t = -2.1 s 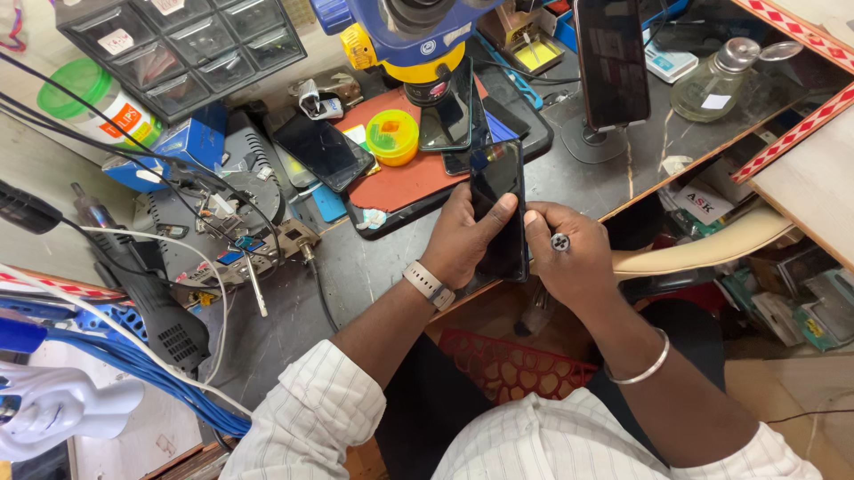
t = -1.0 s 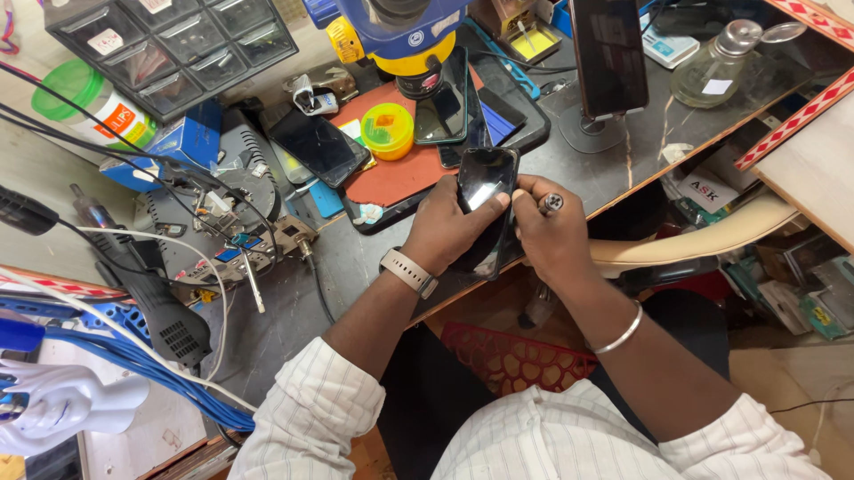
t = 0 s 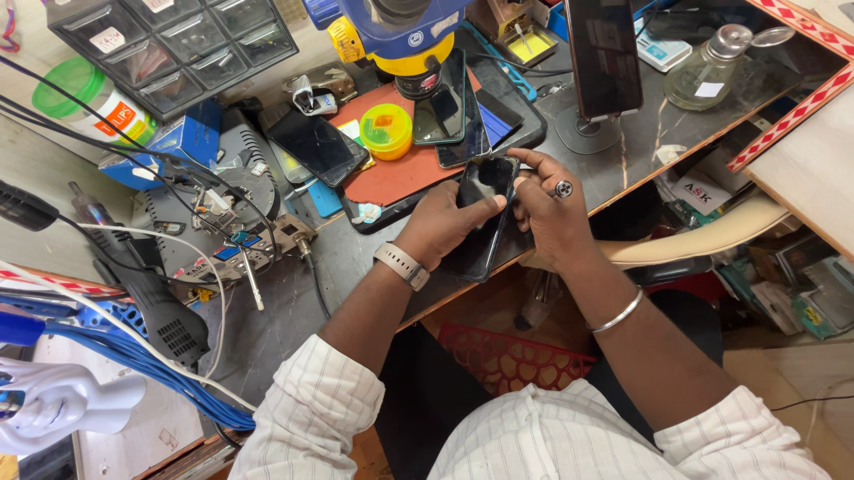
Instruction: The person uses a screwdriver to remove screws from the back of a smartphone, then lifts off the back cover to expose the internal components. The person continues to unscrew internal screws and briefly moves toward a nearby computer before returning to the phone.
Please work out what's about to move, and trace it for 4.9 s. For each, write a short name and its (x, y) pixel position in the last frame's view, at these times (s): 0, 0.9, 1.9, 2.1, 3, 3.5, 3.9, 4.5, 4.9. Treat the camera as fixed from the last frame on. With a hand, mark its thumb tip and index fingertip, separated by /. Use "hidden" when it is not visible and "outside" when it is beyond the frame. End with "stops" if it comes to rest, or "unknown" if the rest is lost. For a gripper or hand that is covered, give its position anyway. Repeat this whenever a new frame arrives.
black smartphone: (482, 217) (479, 217) (471, 222) (469, 221) (457, 223) (448, 233) (445, 244) (443, 247) (453, 244)
silver precision screwdriver: (554, 195) (562, 179) (554, 184) (551, 187) (550, 182) (543, 191) (526, 204) (521, 183) (553, 247)
left hand: (502, 200)/(491, 205) (503, 203)/(479, 198) (496, 217)/(466, 201) (499, 213)/(474, 196) (487, 229)/(453, 205) (470, 260)/(443, 218) (463, 277)/(440, 228) (461, 272)/(450, 232) (474, 231)/(486, 240)
right hand: (519, 182)/(508, 155) (513, 186)/(506, 157) (506, 203)/(498, 165) (504, 204)/(495, 165) (507, 198)/(497, 182) (505, 216)/(491, 198) (506, 238)/(472, 205) (491, 210)/(474, 208) (504, 243)/(527, 222)

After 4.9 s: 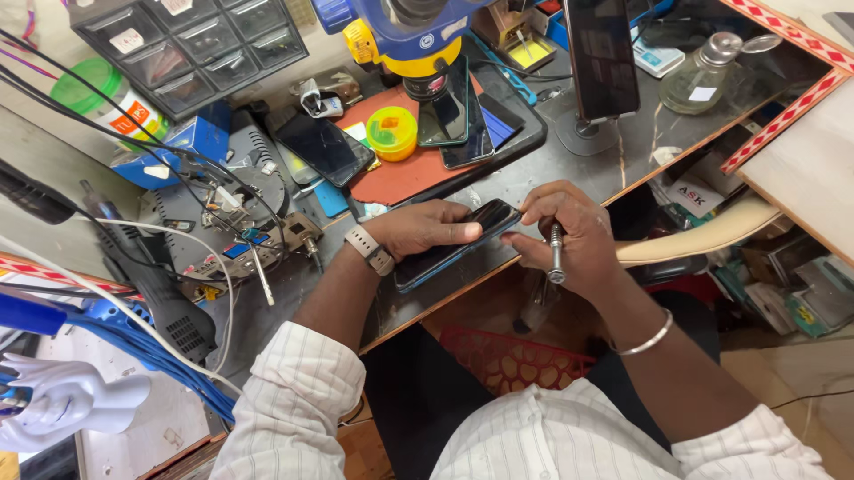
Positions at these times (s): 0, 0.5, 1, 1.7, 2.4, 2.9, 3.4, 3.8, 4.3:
black smartphone: (456, 244) (455, 242) (464, 222) (467, 221) (467, 220) (473, 216) (470, 217) (458, 212) (453, 214)
silver precision screwdriver: (555, 245) (544, 240) (523, 285) (488, 291) (490, 297) (553, 236) (563, 197) (558, 189) (541, 191)
left hand: (477, 230)/(488, 241) (474, 222)/(485, 239) (481, 198)/(475, 216) (491, 209)/(484, 209) (497, 210)/(486, 211) (495, 222)/(484, 197) (488, 243)/(475, 164) (471, 227)/(472, 179) (462, 214)/(473, 191)
right hand: (506, 243)/(530, 221) (501, 234)/(527, 216) (480, 263)/(503, 242) (468, 270)/(475, 260) (470, 277)/(477, 267) (514, 224)/(506, 204) (517, 216)/(501, 202) (516, 215)/(502, 199) (505, 215)/(491, 180)

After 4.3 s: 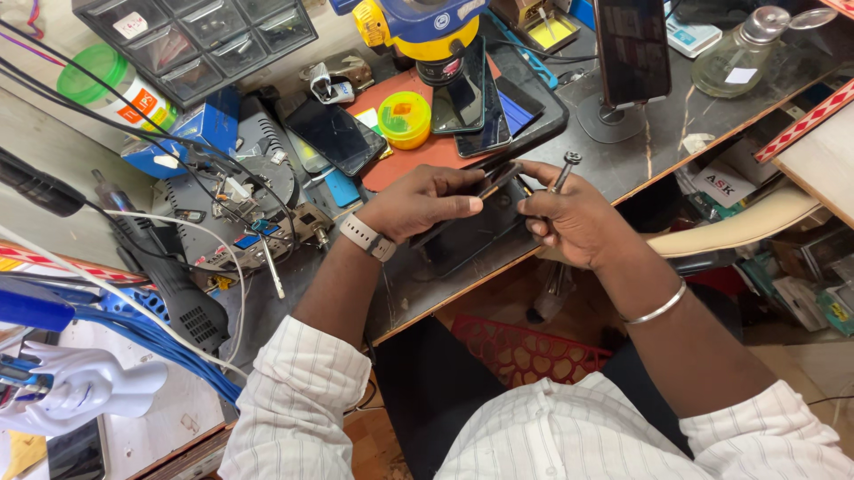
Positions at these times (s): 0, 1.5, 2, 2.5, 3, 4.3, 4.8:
black smartphone: (467, 204) (457, 169) (473, 194) (432, 170) (438, 176) (459, 213) (465, 220)
black phone back cover: (479, 229) (482, 210) (519, 219) stops
silver precision screwdriver: (560, 180) (565, 183) (581, 199) (562, 194) (581, 201) (564, 204) (569, 193)
left hand: (477, 204)/(489, 180) (443, 164)/(449, 156) (458, 172)/(463, 174) (428, 156)/(431, 138) (427, 162)/(432, 136) (430, 144)/(498, 158) (444, 155)/(502, 168)
right hand: (522, 205)/(507, 168) (525, 214)/(532, 176) (583, 159)/(545, 190) (531, 203)/(533, 192) (553, 210)/(553, 219) (575, 212)/(578, 200) (560, 196)/(573, 188)

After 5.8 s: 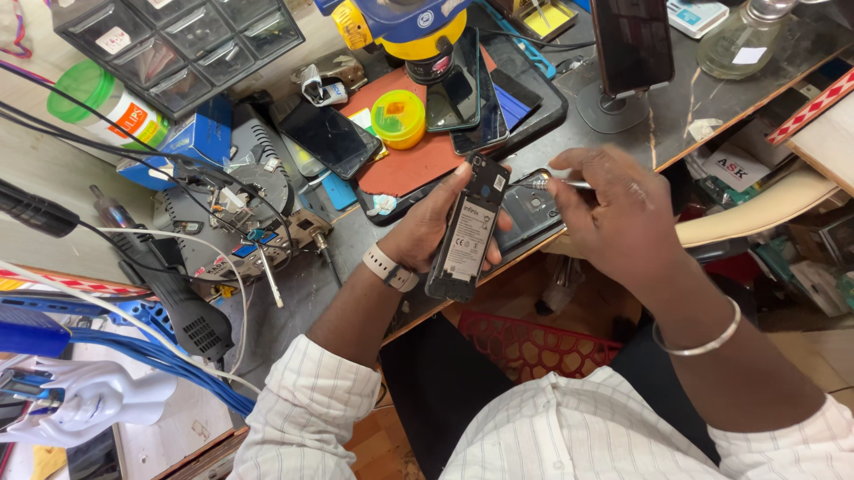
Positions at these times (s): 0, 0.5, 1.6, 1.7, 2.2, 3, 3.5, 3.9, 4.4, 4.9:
silver precision screwdriver: (563, 184) (552, 189) (568, 205) (563, 197) (537, 202) (525, 198) (526, 197) (563, 205) (558, 190) (540, 184)
left hand: (458, 166)/(506, 175) (456, 163)/(504, 187) (462, 162)/(514, 198) (458, 163)/(510, 191) (466, 166)/(523, 182) (459, 163)/(509, 174) (459, 163)/(505, 174) (459, 164)/(509, 190) (465, 170)/(521, 184) (469, 172)/(520, 177)
right hand: (548, 180)/(557, 160) (549, 182)/(554, 165) (566, 211)/(571, 200) (565, 203)/(576, 190) (539, 210)/(542, 198) (524, 194)/(521, 170) (524, 202)/(528, 182) (565, 214)/(559, 205) (553, 190)/(568, 181) (547, 199)/(540, 184)

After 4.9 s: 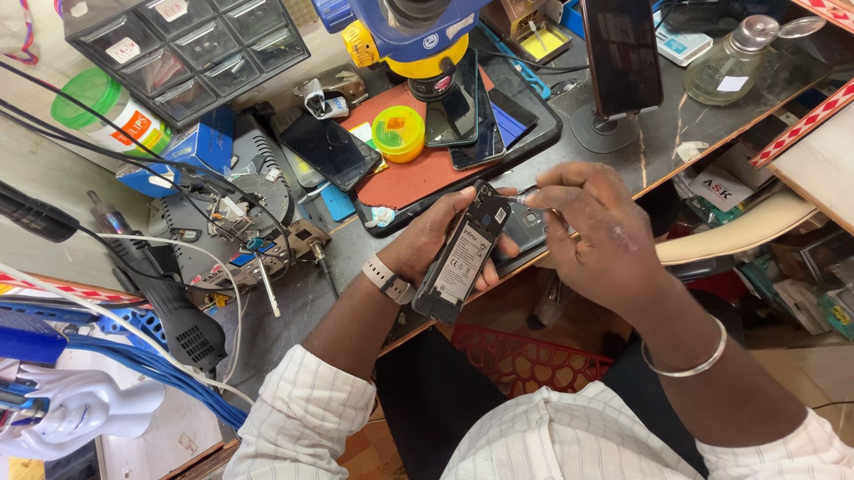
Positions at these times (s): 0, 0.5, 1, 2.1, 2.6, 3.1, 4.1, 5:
silver precision screwdriver: (536, 200) (549, 199) (556, 223) (556, 214) (555, 214) (565, 216) (527, 221) (517, 221)
left hand: (466, 187)/(515, 192) (466, 187)/(513, 193) (456, 183)/(509, 196) (458, 182)/(514, 197) (459, 184)/(511, 199) (451, 180)/(503, 186) (465, 186)/(520, 217) (461, 185)/(514, 205)
right hand: (543, 214)/(536, 199) (535, 208)/(529, 178) (566, 231)/(559, 222) (564, 227)/(563, 215) (536, 220)/(553, 178) (576, 225)/(568, 221) (537, 231)/(540, 221) (522, 228)/(520, 226)

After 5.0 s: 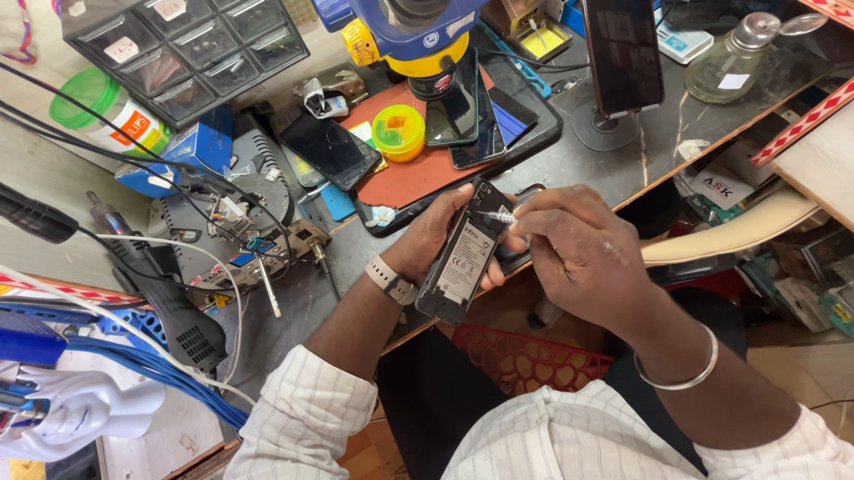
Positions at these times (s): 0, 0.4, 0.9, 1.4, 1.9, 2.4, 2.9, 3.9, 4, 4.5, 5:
silver precision screwdriver: (518, 220) (531, 213) (532, 213) (548, 227) (560, 206) (547, 201) (535, 195) (562, 208) (566, 217) (562, 207) (547, 205)
left hand: (461, 184)/(514, 204) (459, 180)/(509, 195) (461, 182)/(508, 193) (456, 180)/(515, 216) (460, 187)/(516, 200) (464, 188)/(517, 205) (467, 190)/(517, 225) (460, 181)/(511, 187) (453, 180)/(510, 189) (462, 188)/(520, 209) (464, 189)/(518, 208)
right hand: (523, 227)/(521, 225) (508, 231)/(529, 186) (516, 238)/(532, 193) (558, 238)/(552, 229) (556, 213)/(567, 200) (544, 207)/(548, 195) (537, 193)/(537, 171) (572, 220)/(563, 216) (572, 229)/(567, 224) (566, 218)/(567, 211) (544, 212)/(548, 206)

